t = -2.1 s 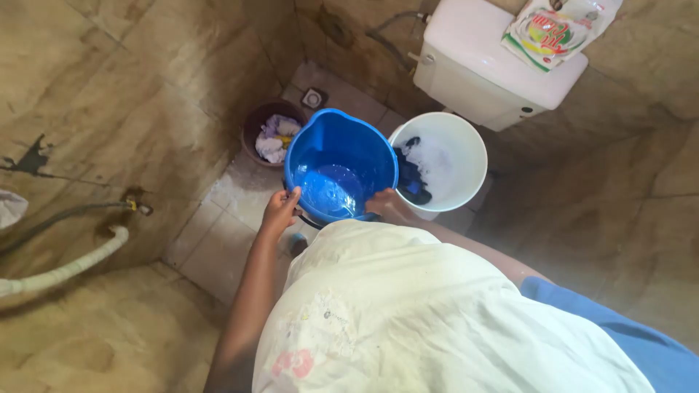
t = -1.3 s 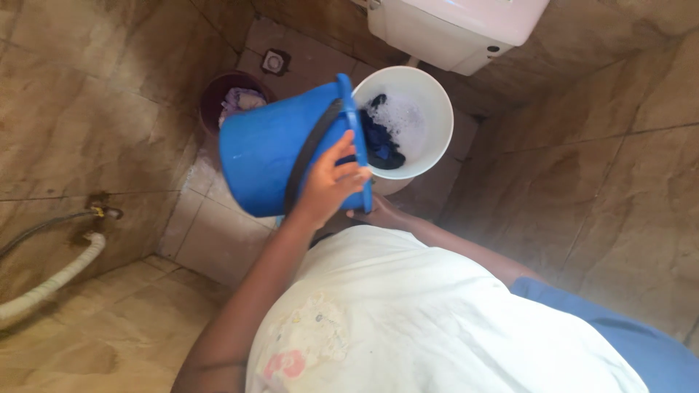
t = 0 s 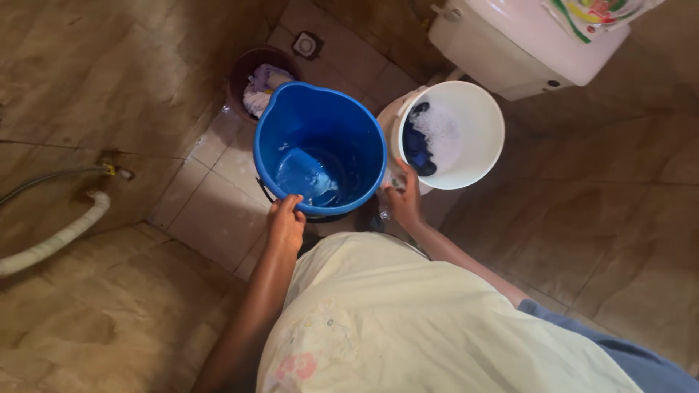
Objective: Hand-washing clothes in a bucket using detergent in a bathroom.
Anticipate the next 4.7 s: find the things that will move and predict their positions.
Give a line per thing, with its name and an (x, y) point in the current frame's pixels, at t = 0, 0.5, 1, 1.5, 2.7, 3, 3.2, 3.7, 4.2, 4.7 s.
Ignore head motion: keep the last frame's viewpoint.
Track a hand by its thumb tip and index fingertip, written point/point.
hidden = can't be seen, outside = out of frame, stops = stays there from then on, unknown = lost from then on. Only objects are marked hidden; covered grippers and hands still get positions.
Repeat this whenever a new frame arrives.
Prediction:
blue plastic bucket: (320, 151) (319, 126) (335, 90) (322, 37) outside stops
left hand: (299, 195)/(291, 195) (289, 171)/(289, 170) (276, 168)/(279, 162) (271, 143)/(274, 143) (305, 127)/(308, 131) (303, 87)/(304, 87) (285, 51)/(288, 52) (246, 52)/(258, 48) outside (219, 20)/(234, 11)
right hand: (386, 186)/(399, 161) (351, 183)/(356, 177) (357, 148)/(361, 141) (337, 89)/(342, 85) (307, 52)/(315, 46) (288, 16)/(292, 4) outside outside outside outside

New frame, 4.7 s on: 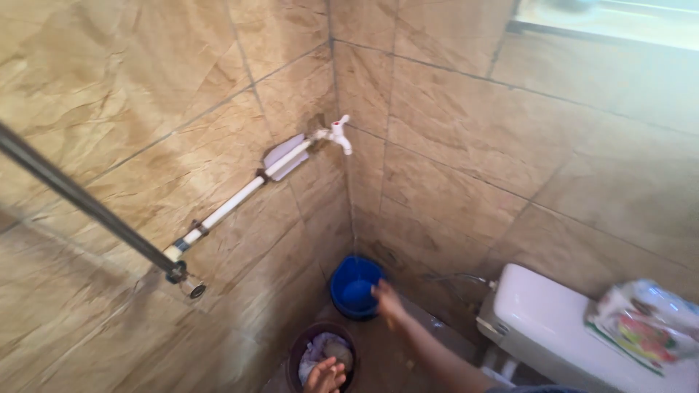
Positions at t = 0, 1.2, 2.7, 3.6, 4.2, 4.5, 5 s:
left hand: (325, 366)/(335, 352) outside outside outside outside outside outside
right hand: (373, 287)/(380, 280) outside outside outside outside outside outside

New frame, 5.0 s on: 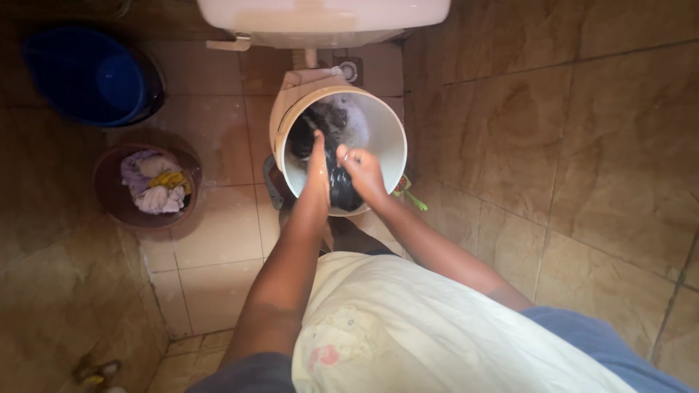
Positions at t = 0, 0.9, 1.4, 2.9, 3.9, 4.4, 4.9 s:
wet black garment: (340, 180) (353, 171) (351, 164) (319, 87) (346, 90) (386, 102) (404, 98)
left hand: (316, 135)/(340, 143) (334, 142)/(347, 151) (346, 132)/(351, 134) (337, 122)/(334, 112) (225, 112)/(212, 97) (358, 183)/(336, 120) (324, 193)/(328, 186)
right hand: (346, 150)/(346, 153) (350, 139)/(356, 145) (348, 166)/(358, 180) (328, 161)/(333, 139) (451, 98)/(447, 104) (455, 141)/(452, 154) (602, 212)/(550, 198)

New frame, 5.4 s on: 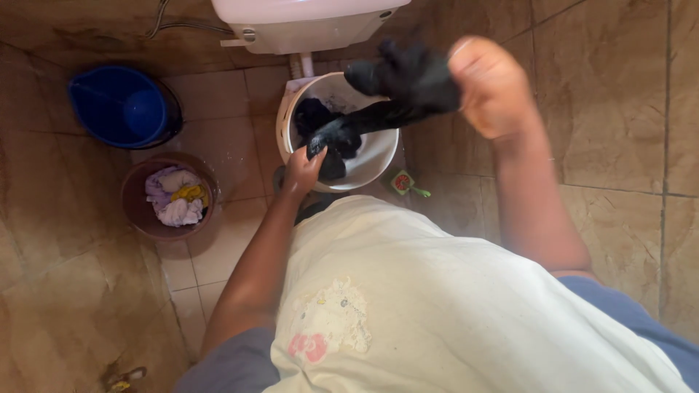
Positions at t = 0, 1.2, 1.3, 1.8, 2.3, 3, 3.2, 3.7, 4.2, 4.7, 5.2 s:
wet black garment: (395, 93) (392, 122) (400, 121) (368, 142) (348, 146) (352, 156) (353, 141) (358, 157) (359, 128) (344, 159) (353, 141)
left hand: (327, 152)/(322, 156) (377, 160)/(369, 128) (366, 157)/(361, 134) (364, 122)/(359, 131) (335, 149)/(332, 138) (324, 121)/(341, 122) (325, 121)/(339, 126) (342, 132)/(354, 138) (332, 126)/(347, 136) (335, 139)/(348, 153) (331, 143)/(333, 124)
right hand: (459, 61)/(457, 76) (446, 69)/(423, 83) (465, 65)/(442, 89) (392, 128)/(399, 127) (375, 135)/(369, 128) (331, 112)/(345, 125) (332, 133)/(339, 133) (338, 119)/(359, 125) (330, 130)/(335, 139) (330, 122)/(353, 133) (370, 158)/(389, 162)

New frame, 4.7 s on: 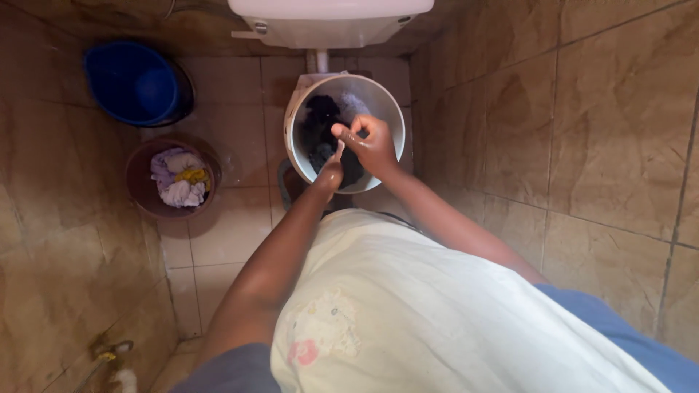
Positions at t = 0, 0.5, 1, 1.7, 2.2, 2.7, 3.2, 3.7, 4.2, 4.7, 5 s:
wet black garment: (349, 164) (361, 145) (362, 129) (377, 147) (398, 152) (396, 154) (373, 120) (378, 131) (378, 148) (353, 125) (356, 135)
left hand: (342, 140)/(355, 155) (338, 144)/(342, 125) (356, 159)/(367, 161) (367, 148)/(358, 121) (346, 153)/(354, 148) (368, 167)/(366, 147) (327, 98)/(335, 101) (356, 108)/(363, 137) (360, 102)/(366, 106) (338, 81)/(356, 95) (337, 111)/(349, 119)
right hand: (338, 128)/(360, 140) (376, 167)/(395, 173) (390, 107)/(385, 93) (409, 126)/(406, 134) (472, 121)/(458, 128) (442, 124)/(429, 124) (454, 111)/(461, 100) (367, 143)/(381, 119) (394, 111)/(379, 118) (360, 103)/(357, 113) (357, 94)/(365, 95)

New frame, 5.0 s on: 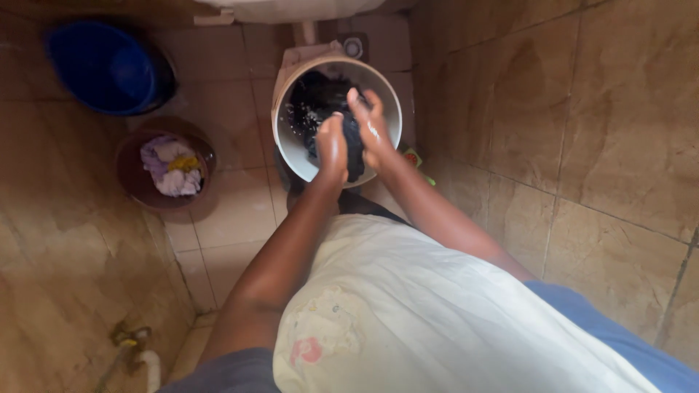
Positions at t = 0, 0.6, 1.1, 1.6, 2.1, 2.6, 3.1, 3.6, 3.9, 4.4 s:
wet black garment: (351, 140) (355, 128) (355, 129) (349, 130) (362, 175) (363, 138) (345, 140) (344, 141) (359, 136) (355, 132)
left hand: (329, 114)/(342, 119) (334, 110)/(358, 115) (337, 102)/(351, 111) (337, 111)/(341, 121) (359, 131)/(366, 137) (357, 119)/(366, 123) (319, 125)/(337, 130) (321, 102)/(324, 107) (335, 124)/(354, 127) (334, 114)/(346, 117)
right hand: (350, 99)/(359, 96) (353, 92)/(358, 86) (344, 119)/(362, 131) (338, 125)/(332, 118) (365, 152)/(354, 160) (362, 97)/(363, 97) (345, 141)/(355, 138) (333, 122)/(359, 136) (337, 102)/(347, 86) (341, 132)/(362, 121)

